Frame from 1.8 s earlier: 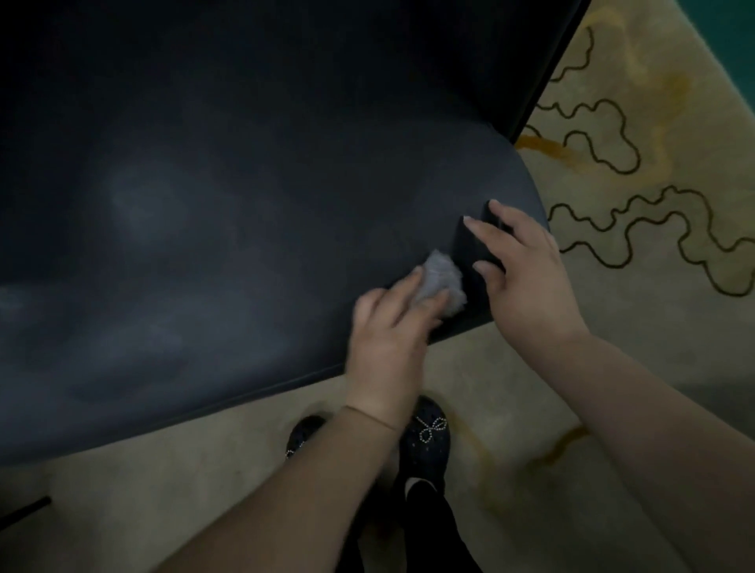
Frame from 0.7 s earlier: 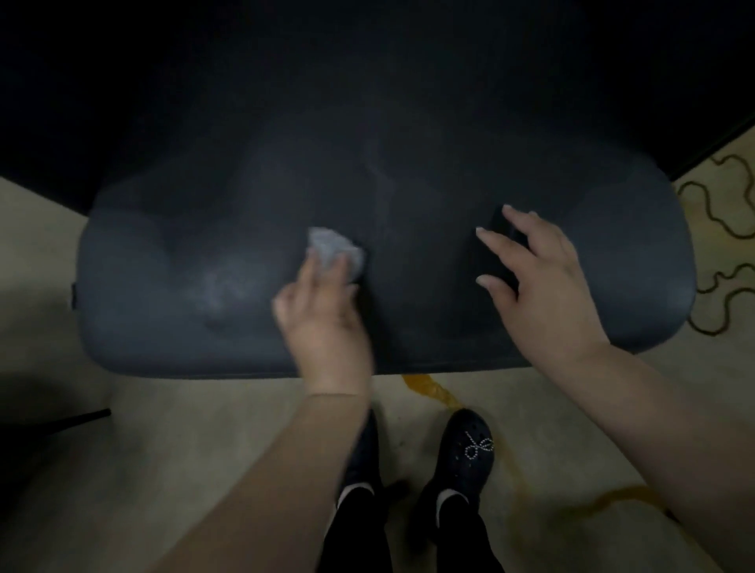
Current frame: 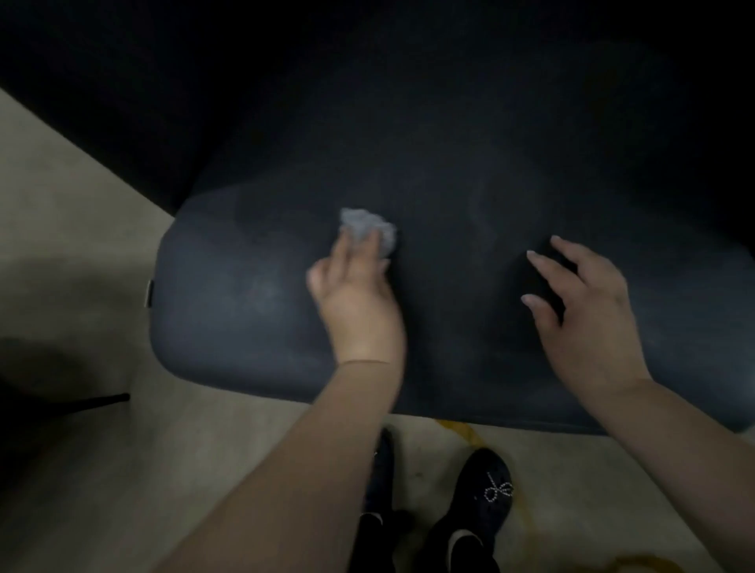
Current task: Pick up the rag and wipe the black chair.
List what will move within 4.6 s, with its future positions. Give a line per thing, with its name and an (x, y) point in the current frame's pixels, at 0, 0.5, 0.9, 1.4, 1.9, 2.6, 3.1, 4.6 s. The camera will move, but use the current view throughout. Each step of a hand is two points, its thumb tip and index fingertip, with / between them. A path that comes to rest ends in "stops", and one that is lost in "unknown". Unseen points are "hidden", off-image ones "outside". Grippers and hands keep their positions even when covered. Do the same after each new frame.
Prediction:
gray rag: (367, 230) (364, 130) (423, 88) (580, 121) (541, 219) (648, 157) hidden hidden
left hand: (369, 267)/(372, 234) (370, 138)/(359, 144) (414, 100)/(411, 108) (564, 137)/(579, 114) (524, 168)/(522, 142) (359, 243)/(351, 184) outside outside
right hand: (531, 299)/(536, 258) (558, 247)/(589, 202) (584, 240)/(620, 199) (586, 241)/(619, 197) (551, 204)/(580, 176) (645, 122)/(655, 23) unknown

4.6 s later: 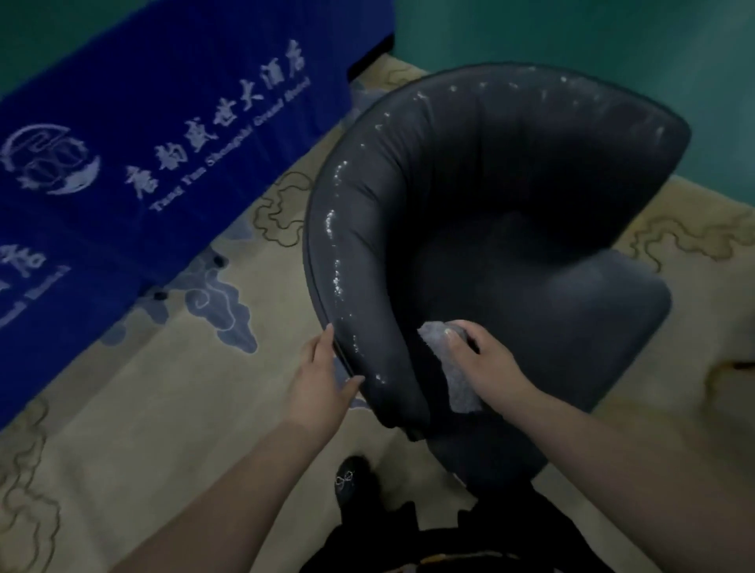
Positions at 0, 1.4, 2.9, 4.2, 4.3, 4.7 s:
gray rag: (451, 362) (383, 353) (374, 327) (341, 284) (342, 259) (341, 247)
left hand: (361, 376)/(330, 324) (358, 372)/(327, 307) (344, 349)/(317, 288) (329, 303)/(312, 238) (324, 293)/(308, 230) (319, 281)/(314, 229)
right hand: (445, 331)/(441, 323) (372, 353)/(376, 334) (365, 329)/(370, 310) (339, 285)/(332, 270) (340, 261)/(336, 246) (339, 252)/(334, 234)

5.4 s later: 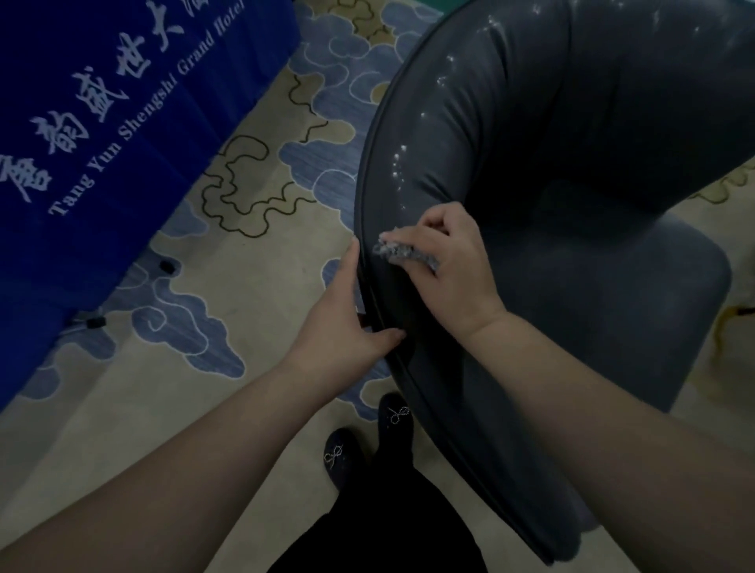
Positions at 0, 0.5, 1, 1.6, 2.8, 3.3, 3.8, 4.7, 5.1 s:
gray rag: (402, 252) (394, 263) (388, 205) (392, 183) (421, 84) (419, 87) (424, 84) (465, 52) (453, 61)
left hand: (408, 328)/(383, 231) (395, 288)/(379, 194) (390, 266)/(378, 174) (384, 213)/(379, 121) (400, 158)/(399, 71) (402, 151)/(405, 61) (401, 153)/(401, 63) (410, 137)/(407, 57) (396, 150)/(411, 59)
right hand: (402, 253)/(391, 233) (398, 262)/(384, 252) (394, 202)/(382, 190) (393, 181)/(387, 166) (425, 84)/(421, 69) (420, 95)/(422, 66) (438, 90)/(436, 82) (468, 79)/(478, 26) (459, 84)/(462, 34)

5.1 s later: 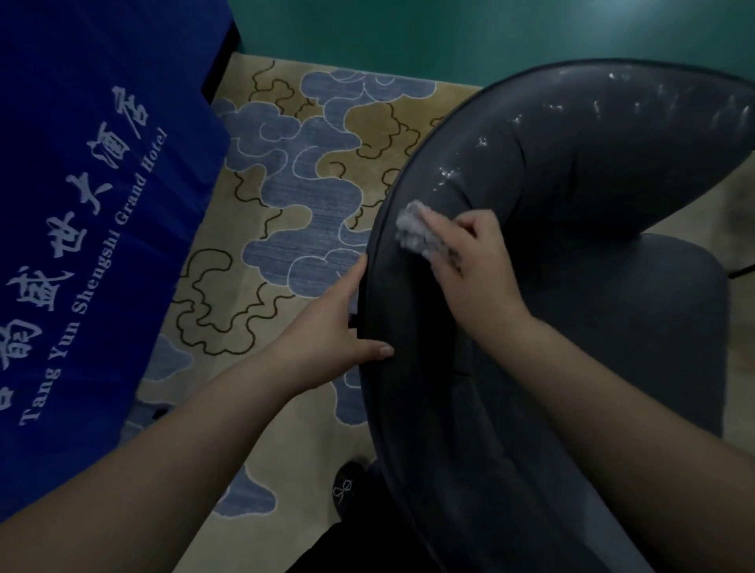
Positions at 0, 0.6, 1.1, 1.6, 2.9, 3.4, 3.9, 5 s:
gray rag: (421, 233) (395, 289) (413, 273) (441, 193) (489, 115) (508, 117) (514, 111) (594, 73)
left hand: (394, 350)/(378, 246) (381, 371)/(371, 270) (396, 324)/(382, 233) (402, 257)/(398, 174) (427, 187)/(459, 100) (465, 138)/(496, 68) (482, 124)/(529, 68) (553, 92)/(586, 54)
right hand: (434, 252)/(423, 207) (413, 308)/(393, 272) (425, 293)/(412, 253) (440, 209)/(450, 167) (489, 130)/(495, 96) (501, 137)/(516, 97) (501, 130)/(519, 88) (589, 96)/(605, 58)

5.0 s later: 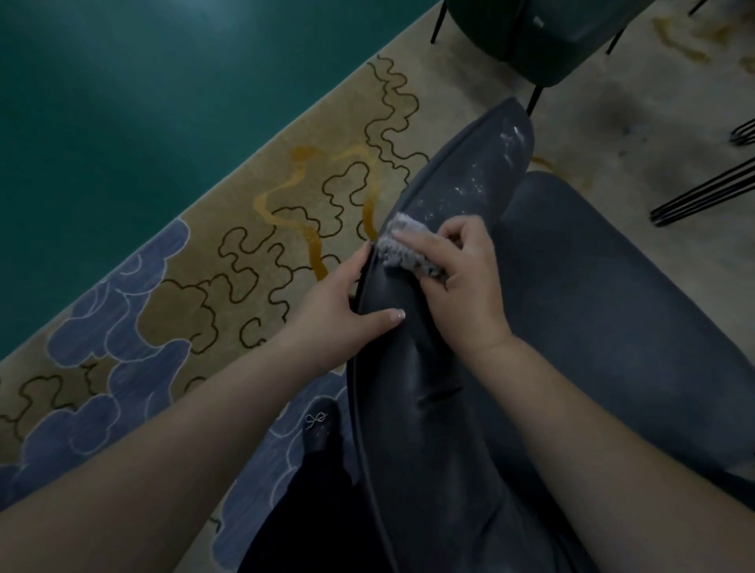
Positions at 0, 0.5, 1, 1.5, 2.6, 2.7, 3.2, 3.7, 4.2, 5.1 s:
gray rag: (406, 246) (394, 234) (427, 205) (458, 189) (494, 143) (515, 131) (534, 124) (526, 128) (450, 166) (485, 153)
left hand: (403, 311)/(375, 232) (413, 300)/(384, 245) (413, 254)/(398, 211) (425, 223)/(398, 179) (427, 220)/(399, 177) (426, 219)/(399, 176) (426, 218)/(401, 176) (428, 219)/(401, 177) (420, 216)/(399, 180) (406, 214)/(397, 180)
right hand: (423, 264)/(402, 230) (400, 245)/(384, 221) (435, 221)/(423, 180) (453, 205)/(454, 166) (487, 156)/(493, 124) (513, 137)/(516, 116) (535, 117)/(539, 105) (524, 126)/(528, 112) (451, 176)/(440, 150) (482, 171)/(486, 129)

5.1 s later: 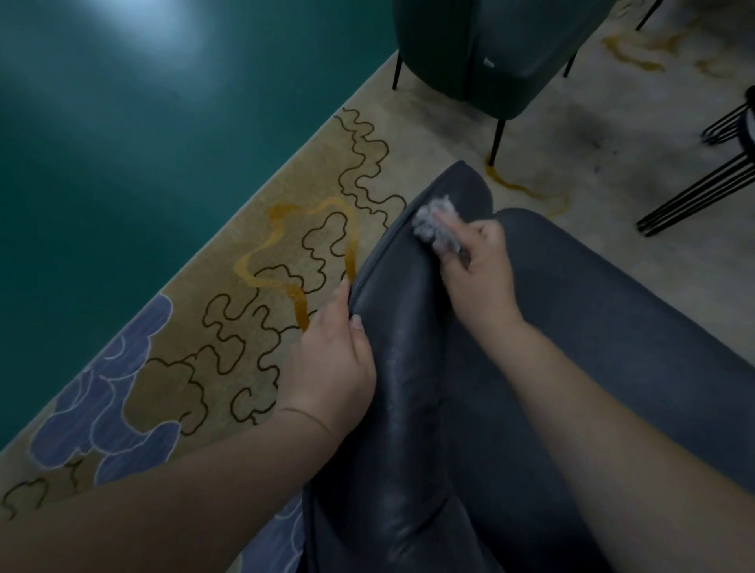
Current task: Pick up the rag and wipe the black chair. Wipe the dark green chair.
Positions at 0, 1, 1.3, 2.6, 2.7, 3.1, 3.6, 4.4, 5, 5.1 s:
gray rag: (436, 227) (362, 300) (230, 212) outside outside outside outside outside outside outside
left hand: (356, 311)/(345, 270) (199, 310)/(216, 254) (54, 243)/(95, 186) outside outside outside outside outside outside outside
right hand: (438, 244)/(433, 204) (356, 310)/(363, 260) (219, 211)/(248, 166) outside outside outside outside outside outside outside

